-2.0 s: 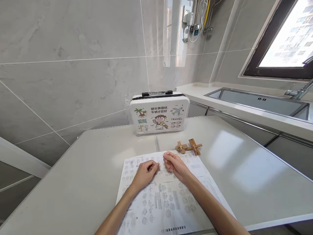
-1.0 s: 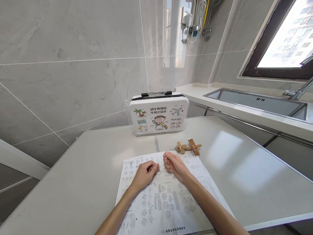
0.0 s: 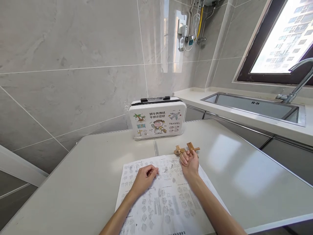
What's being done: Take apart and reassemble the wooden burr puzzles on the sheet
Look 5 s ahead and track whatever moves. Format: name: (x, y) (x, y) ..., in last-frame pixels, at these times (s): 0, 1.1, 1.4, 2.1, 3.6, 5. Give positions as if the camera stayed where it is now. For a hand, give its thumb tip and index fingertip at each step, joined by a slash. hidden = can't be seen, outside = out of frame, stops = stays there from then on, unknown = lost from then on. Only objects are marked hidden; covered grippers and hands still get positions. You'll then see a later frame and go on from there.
flat-slat wooden cross puzzle: (192, 149) (157, 174) (155, 168) (155, 169) (154, 171) (153, 171)
left hand: (159, 168)/(158, 177) (162, 188)/(158, 158) (164, 182)/(155, 158) (165, 182)/(155, 161) (164, 184)/(155, 160) (164, 180)/(156, 163)
right hand: (192, 147)/(189, 155) (164, 171)/(174, 176) (161, 164)/(164, 174) (159, 165)/(159, 168) (161, 166)/(158, 167) (160, 168)/(160, 168)

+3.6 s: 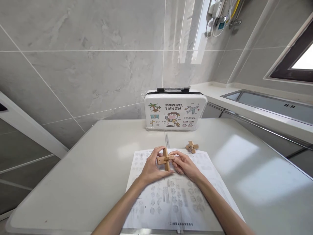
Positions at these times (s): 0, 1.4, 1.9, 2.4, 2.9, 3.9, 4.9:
flat-slat wooden cross puzzle: (166, 159) (165, 159) (165, 160) (163, 159) (165, 160) (161, 155) (165, 158)
left hand: (174, 173)/(166, 149) (174, 170)/(167, 153) (174, 171)/(166, 153) (171, 169)/(166, 153) (170, 167)/(166, 149) (168, 160)/(160, 150) (171, 166)/(166, 151)
right hand: (173, 156)/(168, 157) (171, 157)/(170, 158) (171, 158)/(170, 158) (170, 158)/(169, 160) (167, 165)/(169, 148) (167, 164)/(169, 151) (171, 157)/(169, 156)

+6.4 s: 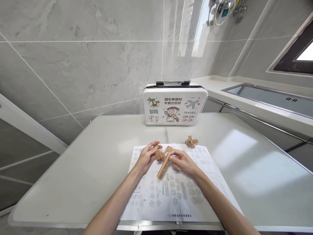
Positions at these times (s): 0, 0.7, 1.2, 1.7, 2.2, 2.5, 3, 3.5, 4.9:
flat-slat wooden cross puzzle: (164, 159) (167, 154) (167, 154) (165, 155) (154, 149) (141, 149) stops
left hand: (158, 146)/(159, 143) (160, 146)/(159, 144) (160, 148)/(158, 146) (166, 156)/(166, 147) (155, 152)/(158, 142) (148, 149)/(151, 141) (163, 157)/(169, 156) (164, 158)/(168, 159) (163, 158)/(168, 160)
right hand: (168, 158)/(167, 158) (174, 146)/(175, 149) (174, 147)/(174, 147) (170, 152)/(168, 147) (170, 154)/(167, 147) (171, 152)/(168, 148) (172, 150)/(171, 149) (176, 147)/(176, 145) (181, 146)/(189, 138)

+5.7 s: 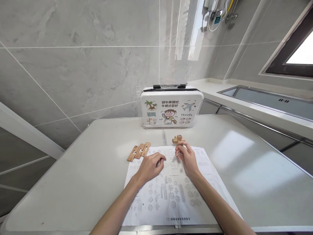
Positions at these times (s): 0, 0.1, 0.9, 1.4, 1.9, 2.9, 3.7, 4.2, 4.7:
small light wooden burr puzzle: (178, 140) (174, 142) (162, 153) (162, 153) (162, 155) (160, 150) (162, 154) stops
left hand: (162, 161)/(166, 162) (163, 159)/(165, 159) (167, 160)/(164, 148) (166, 162)/(165, 150) (169, 162)/(162, 154) (164, 154)/(157, 147) (168, 160)/(161, 148) (168, 162)/(163, 151) (163, 158)/(155, 150)
right hand: (178, 146)/(179, 144) (178, 146)/(178, 147) (168, 153)/(168, 159) (165, 159)/(164, 164) (164, 158)/(166, 158) (167, 154)/(166, 153) (167, 159)/(166, 151) (167, 156)/(165, 153) (169, 152)/(171, 152)

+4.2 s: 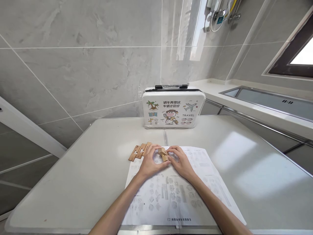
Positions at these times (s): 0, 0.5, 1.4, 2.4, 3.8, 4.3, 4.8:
small light wooden burr puzzle: (164, 155) (162, 154) (161, 156) (152, 154) stops
left hand: (170, 162)/(164, 151) (164, 158)/(156, 150) (166, 162)/(162, 149) (167, 167)/(172, 163) stops
right hand: (168, 156)/(166, 153) (171, 152)/(172, 152) (167, 157)/(165, 158) (170, 159)/(166, 158) (172, 162)/(166, 159) stops

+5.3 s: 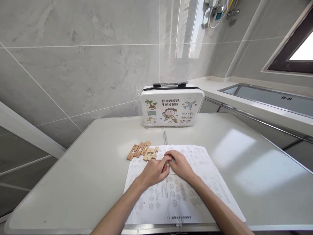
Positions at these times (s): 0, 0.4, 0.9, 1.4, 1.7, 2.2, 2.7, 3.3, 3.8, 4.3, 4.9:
flat-slat wooden cross puzzle: (138, 150) (138, 150) (138, 150) (138, 150) (138, 150) (138, 150) (144, 146) (146, 146) (146, 146) (137, 169) (165, 186)
left hand: (166, 167)/(171, 160) (166, 166)/(171, 160) (166, 166)/(171, 160) (167, 166)/(172, 161) (166, 163)/(170, 161) (142, 143)/(143, 142) (141, 144)/(140, 142) (144, 145)/(140, 142) (143, 146)/(139, 142) (133, 168)/(129, 160) (155, 185)/(158, 174)
right hand: (171, 160)/(165, 158) (171, 160)/(165, 158) (171, 160)/(165, 158) (171, 160)/(165, 157) (169, 158)/(165, 158) (168, 155)/(164, 157) (168, 155)/(165, 156) (169, 155)/(165, 156) (169, 154)/(165, 156) (168, 154)/(165, 155) (172, 156)/(168, 159)

